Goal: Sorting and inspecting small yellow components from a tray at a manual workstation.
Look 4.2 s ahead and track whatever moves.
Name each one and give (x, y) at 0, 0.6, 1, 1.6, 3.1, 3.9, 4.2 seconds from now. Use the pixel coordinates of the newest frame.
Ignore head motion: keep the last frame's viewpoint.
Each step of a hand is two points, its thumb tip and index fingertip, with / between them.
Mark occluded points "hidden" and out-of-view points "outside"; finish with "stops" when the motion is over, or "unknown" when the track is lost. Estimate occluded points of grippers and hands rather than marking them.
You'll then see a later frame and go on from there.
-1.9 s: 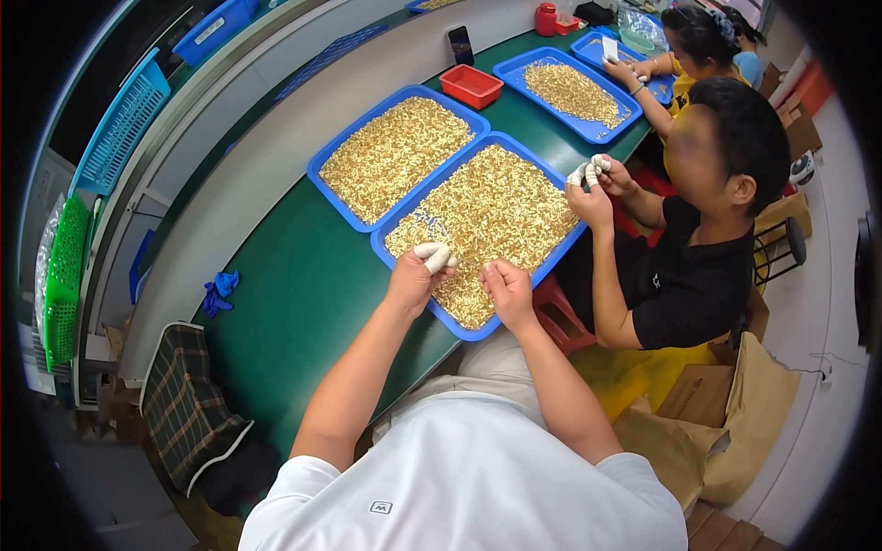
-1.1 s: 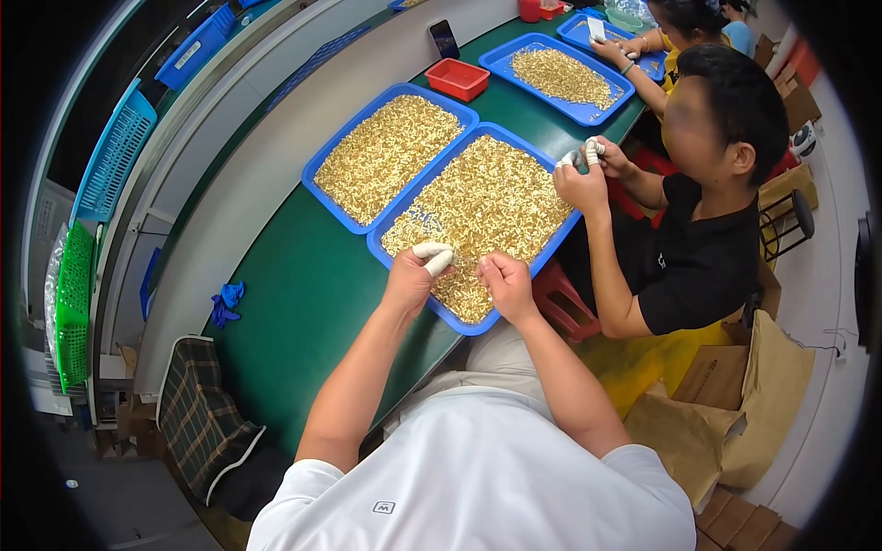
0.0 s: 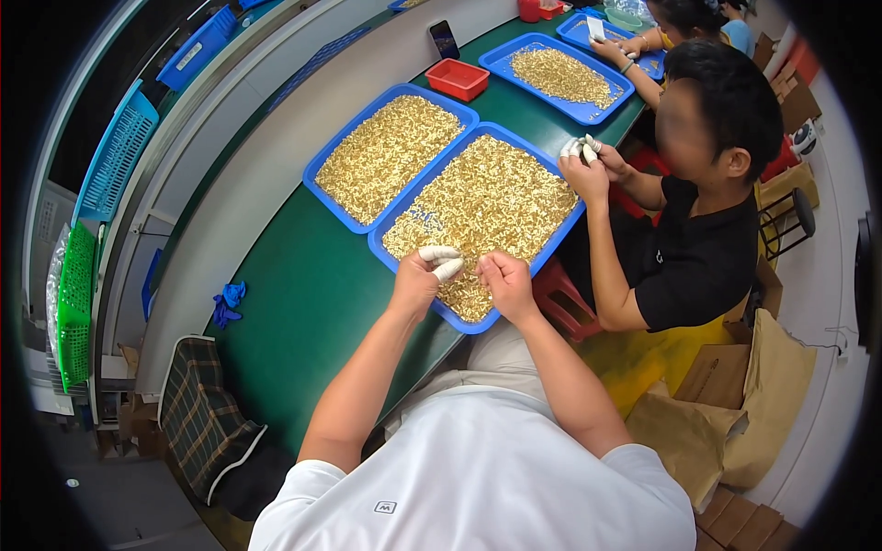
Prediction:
left hand: (458, 261)/(457, 252) (445, 261)/(445, 252) (442, 264)/(443, 257) (455, 260)/(452, 258) (456, 252)/(455, 250) (463, 259)/(461, 264) (445, 245)/(449, 248)

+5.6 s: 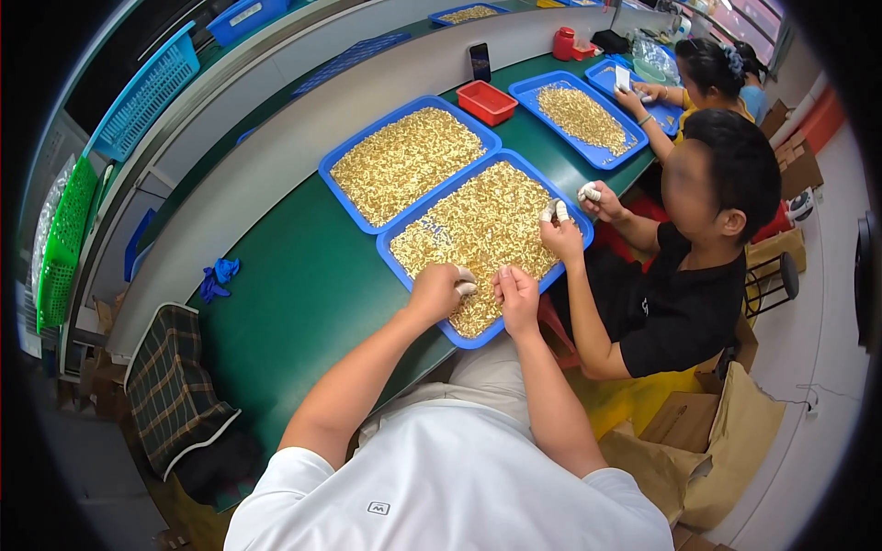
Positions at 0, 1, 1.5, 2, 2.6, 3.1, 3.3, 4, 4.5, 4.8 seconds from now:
thin metal pin tool: (493, 270) (477, 274) (473, 274) (469, 280) (474, 277) (478, 277) (476, 278) (473, 280) (485, 278) (482, 278)
left hand: (473, 287)/(471, 279) (456, 257)/(460, 264) (455, 266)/(456, 265) (456, 264)/(454, 273) (463, 262)/(461, 272) (470, 265)/(472, 263) (464, 272)/(465, 267) (462, 278)/(460, 277) (468, 296)/(466, 275) (464, 297)/(465, 287)
right hand: (503, 265)/(494, 282) (488, 276)/(483, 287) (484, 278)/(482, 290) (478, 280)/(480, 286) (483, 278)/(482, 286) (485, 276)/(481, 282) (484, 278)/(482, 282) (480, 282)/(481, 286) (495, 276)/(488, 288) (490, 276)/(485, 288)

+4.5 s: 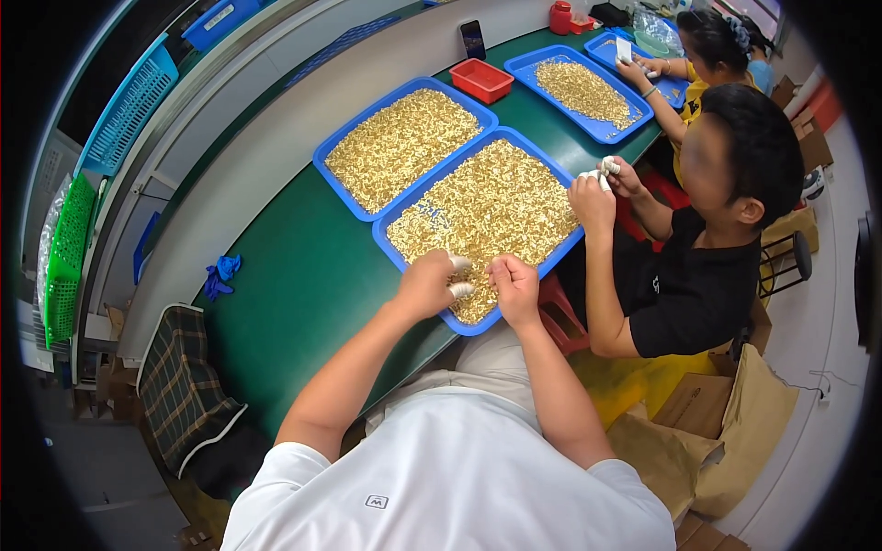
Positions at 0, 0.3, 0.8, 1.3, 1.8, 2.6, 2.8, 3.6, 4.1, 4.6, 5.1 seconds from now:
left hand: (468, 281)/(466, 259) (465, 282)/(466, 271) (450, 246)/(453, 242) (456, 253)/(458, 248) (458, 253)/(458, 251) (456, 284)/(456, 273) (458, 273)/(457, 267) (470, 285)/(471, 260) (462, 267)/(459, 261) (456, 261)/(456, 254) (461, 273)/(465, 252)

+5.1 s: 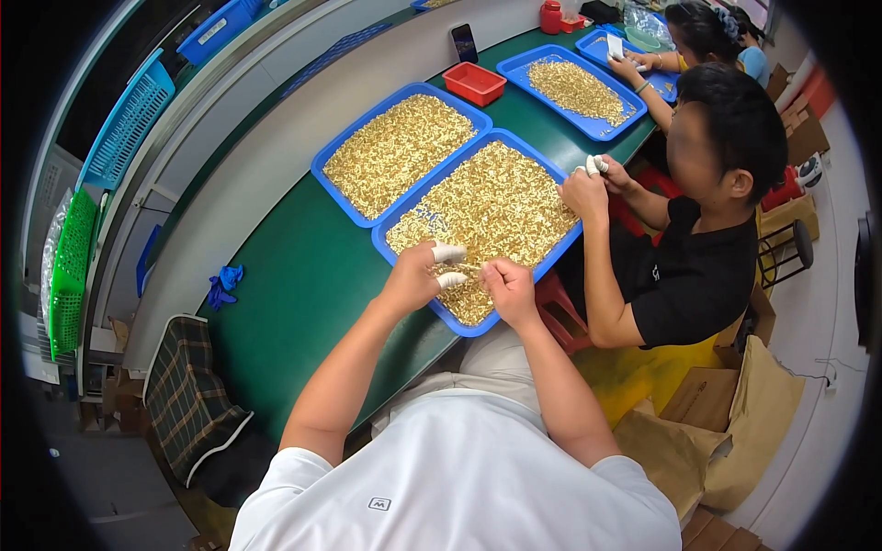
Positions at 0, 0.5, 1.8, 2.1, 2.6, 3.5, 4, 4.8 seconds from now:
thin metal pin tool: (471, 267) (427, 147) hidden hidden hidden hidden hidden hidden
left hand: (460, 275)/(463, 255) (461, 268)/(462, 255) outside outside outside (381, 398)/(427, 415) (380, 444)/(426, 448) (423, 349)/(434, 356)
right hand: (484, 264)/(482, 278) (434, 146)/(450, 160) (505, 249)/(500, 270) (503, 249)/(499, 268) (495, 248)/(496, 263) (490, 248)/(493, 263) (491, 236)/(494, 249) (485, 238)/(491, 254)

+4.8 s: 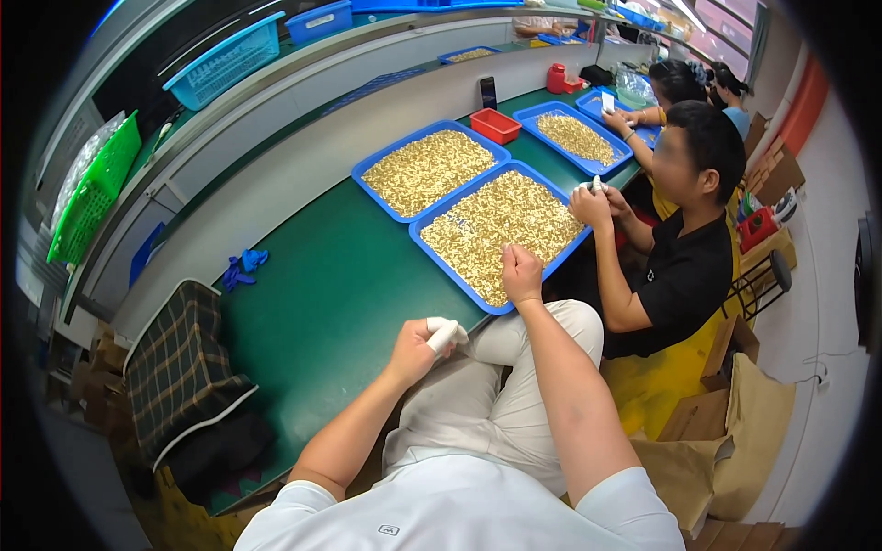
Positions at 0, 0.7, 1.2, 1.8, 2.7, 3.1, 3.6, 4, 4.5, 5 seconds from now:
thin metal pin tool: hidden (517, 256) (507, 262) (495, 263) (488, 263) (496, 264) (491, 265) (489, 263) (513, 257) (502, 259)
left hand: (457, 324)/(464, 336) (502, 271)/(504, 265) (487, 259)/(490, 255) (479, 260)/(484, 254) (479, 256)/(480, 253) (475, 247)/(483, 242) (479, 264)/(486, 256) (473, 259)/(480, 253) (485, 255)/(487, 239) (479, 256)/(481, 252)
right hand: (506, 244)/(510, 260) (528, 254)/(521, 269) (522, 262)/(513, 278) (510, 263)/(506, 278) (498, 266)/(497, 272) (508, 264)/(502, 273) (506, 264)/(501, 273) (500, 264)/(499, 272) (522, 259)/(509, 270) (516, 261)/(505, 270)

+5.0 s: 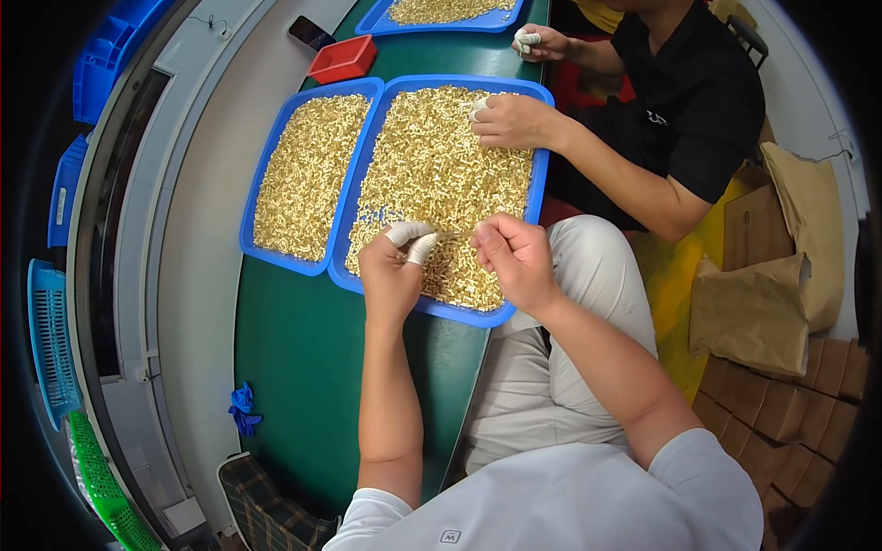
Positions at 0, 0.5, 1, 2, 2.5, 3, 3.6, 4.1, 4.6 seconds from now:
thin metal pin tool: (460, 233) (453, 242) (456, 240) (453, 243) (458, 245) (287, 180) (458, 190) (476, 223) (459, 230)
left hand: (431, 237)/(429, 230) (431, 248)/(426, 235) (433, 245)/(429, 232) (434, 245)/(427, 237) (407, 241)/(430, 226) (419, 221)/(442, 214) (451, 224)/(449, 216) (473, 242)/(471, 220) (436, 236)/(430, 226)
right hand: (480, 226)/(474, 243) (473, 231)/(472, 247) (475, 229)/(472, 245) (469, 234)/(468, 248) (471, 234)/(472, 254) (285, 148)/(312, 150) (464, 178)/(458, 206) (494, 210)/(483, 231) (479, 221)/(473, 242)

